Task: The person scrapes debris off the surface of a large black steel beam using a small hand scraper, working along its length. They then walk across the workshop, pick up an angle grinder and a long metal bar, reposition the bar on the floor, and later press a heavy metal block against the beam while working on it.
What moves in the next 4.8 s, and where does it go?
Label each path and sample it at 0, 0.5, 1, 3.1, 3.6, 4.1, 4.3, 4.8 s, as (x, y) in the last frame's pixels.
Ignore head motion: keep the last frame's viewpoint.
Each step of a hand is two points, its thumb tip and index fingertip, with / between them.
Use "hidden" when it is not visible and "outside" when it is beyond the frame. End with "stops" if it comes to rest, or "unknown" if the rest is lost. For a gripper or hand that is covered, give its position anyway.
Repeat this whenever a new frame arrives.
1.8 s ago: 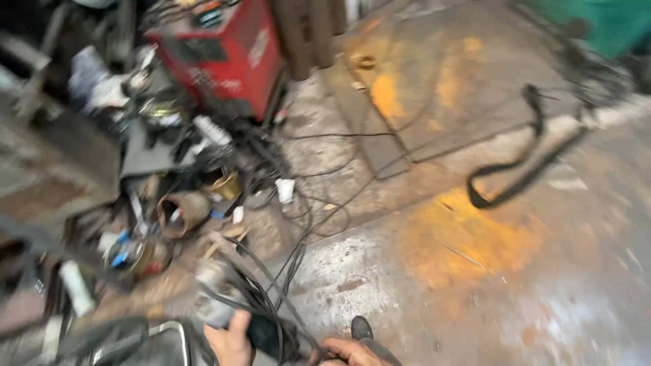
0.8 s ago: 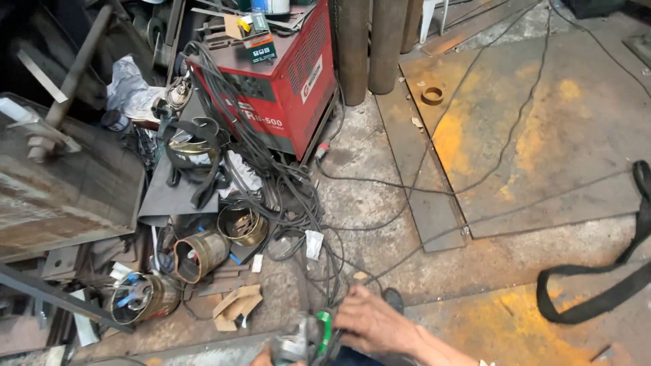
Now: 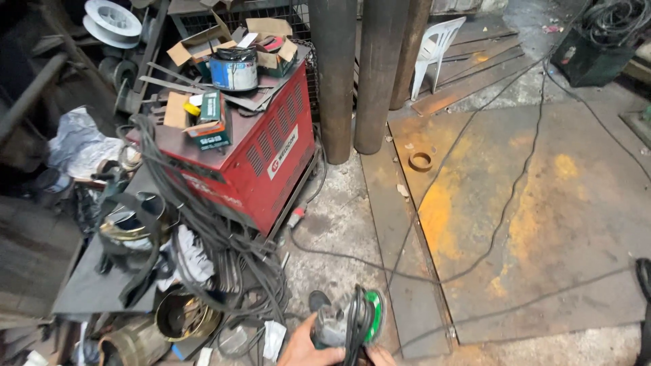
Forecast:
angle grinder with wrapped cord: (346, 327) (306, 167) (232, 56) hidden hidden hidden hidden hidden
left hand: (341, 356)/(338, 316) (299, 153)/(297, 148) (264, 175)/(256, 177) unknown
right hand: (369, 342)/(356, 338) (311, 209)/(318, 188) (240, 65)/(234, 54) outside outside outside unknown

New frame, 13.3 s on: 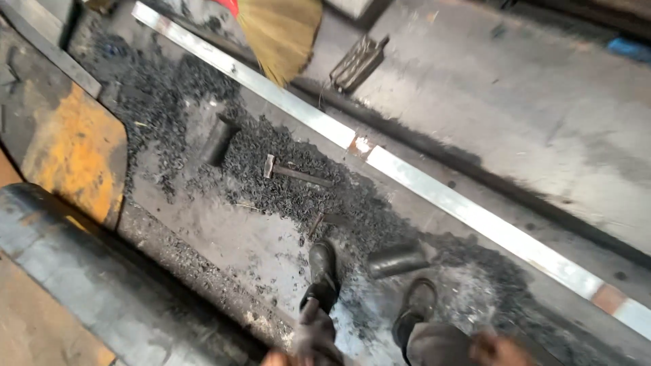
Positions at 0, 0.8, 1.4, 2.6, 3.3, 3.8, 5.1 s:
long silver metal bar: (378, 158) (362, 150) (349, 179) (335, 199) (341, 184) (342, 191) (361, 162)
left hand: (286, 331)/(287, 323) (343, 133)/(338, 122) (327, 158)/(318, 153) (305, 186)/(309, 167) (315, 183)/(315, 164) (314, 181)/(316, 171) (323, 138)/(328, 134)
right hand: (475, 358)/(485, 343) (446, 214)/(465, 195) (447, 245)/(466, 227) (410, 261)/(420, 240) (424, 243)/(435, 222) (440, 249)/(452, 242) unknown

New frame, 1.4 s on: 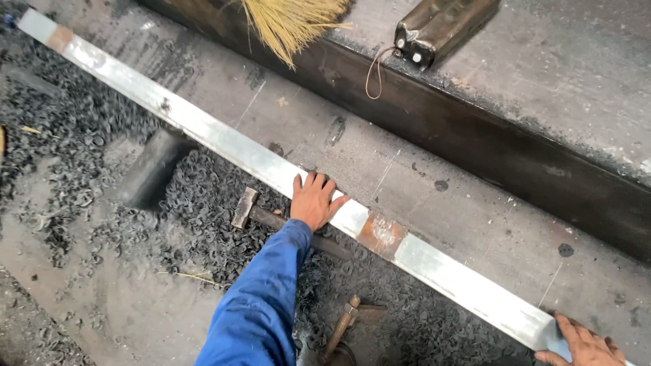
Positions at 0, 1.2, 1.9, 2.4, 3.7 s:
long silver metal bar: (382, 236) (356, 271) (376, 247) (370, 258) (394, 206)
left hand: (347, 197)/(329, 189) (295, 241)/(305, 211) (323, 242)/(326, 208) (321, 238)/(326, 219) (339, 163)/(347, 156)
right hand: (538, 352)/(561, 317) outside/(526, 359) outside/(562, 327) outside/(583, 362) unknown

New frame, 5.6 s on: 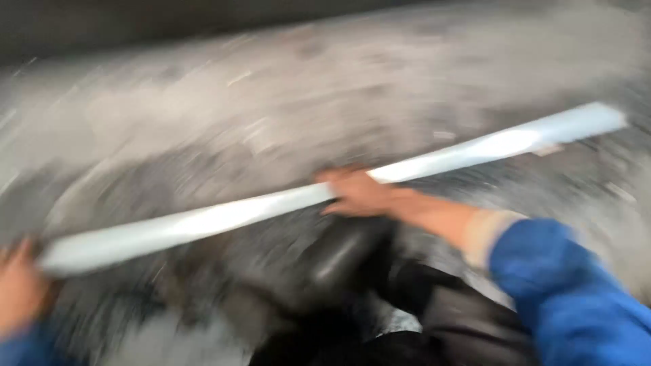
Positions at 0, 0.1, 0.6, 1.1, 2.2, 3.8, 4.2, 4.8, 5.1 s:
long silver metal bar: (214, 220) (203, 217) (12, 306) stops
left hand: (42, 272)/(26, 242) (31, 266)/(12, 226) outside (60, 304)/(28, 303) (126, 363)/(121, 351) unknown
right hand: (326, 216)/(315, 181) (334, 202)/(324, 161) (364, 157)/(358, 119) (357, 161)/(349, 134) (313, 158)/(305, 132) unknown

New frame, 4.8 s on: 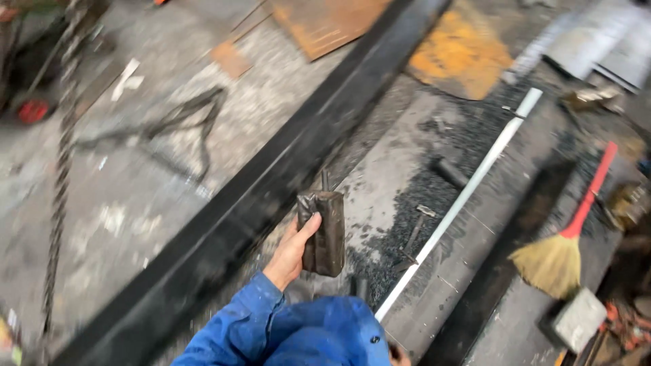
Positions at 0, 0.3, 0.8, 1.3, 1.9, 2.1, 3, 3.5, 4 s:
tape-wrapped metal block with protruding rod: (321, 233) (260, 298) outside outside outside (118, 324) (129, 297) (139, 309) (122, 289)
large black beam: (270, 178) (270, 178) (270, 178) (270, 178) (270, 178) (250, 226) (257, 231) (262, 234) (264, 240)
left hand: (316, 220)/(324, 210) (258, 287)/(252, 267) outside/(172, 361) outside (121, 364)/(125, 364) (122, 324)/(123, 324) (122, 298)/(135, 291) (132, 309)/(147, 300) (115, 285)/(125, 281)
right hand: (388, 340)/(391, 334) (431, 336)/(433, 335) (393, 305)/(393, 300) (329, 326)/(334, 322) (164, 257)/(168, 249) (163, 251)/(167, 237) (174, 266)/(180, 247) (186, 273)/(188, 252) (167, 245)/(176, 234)

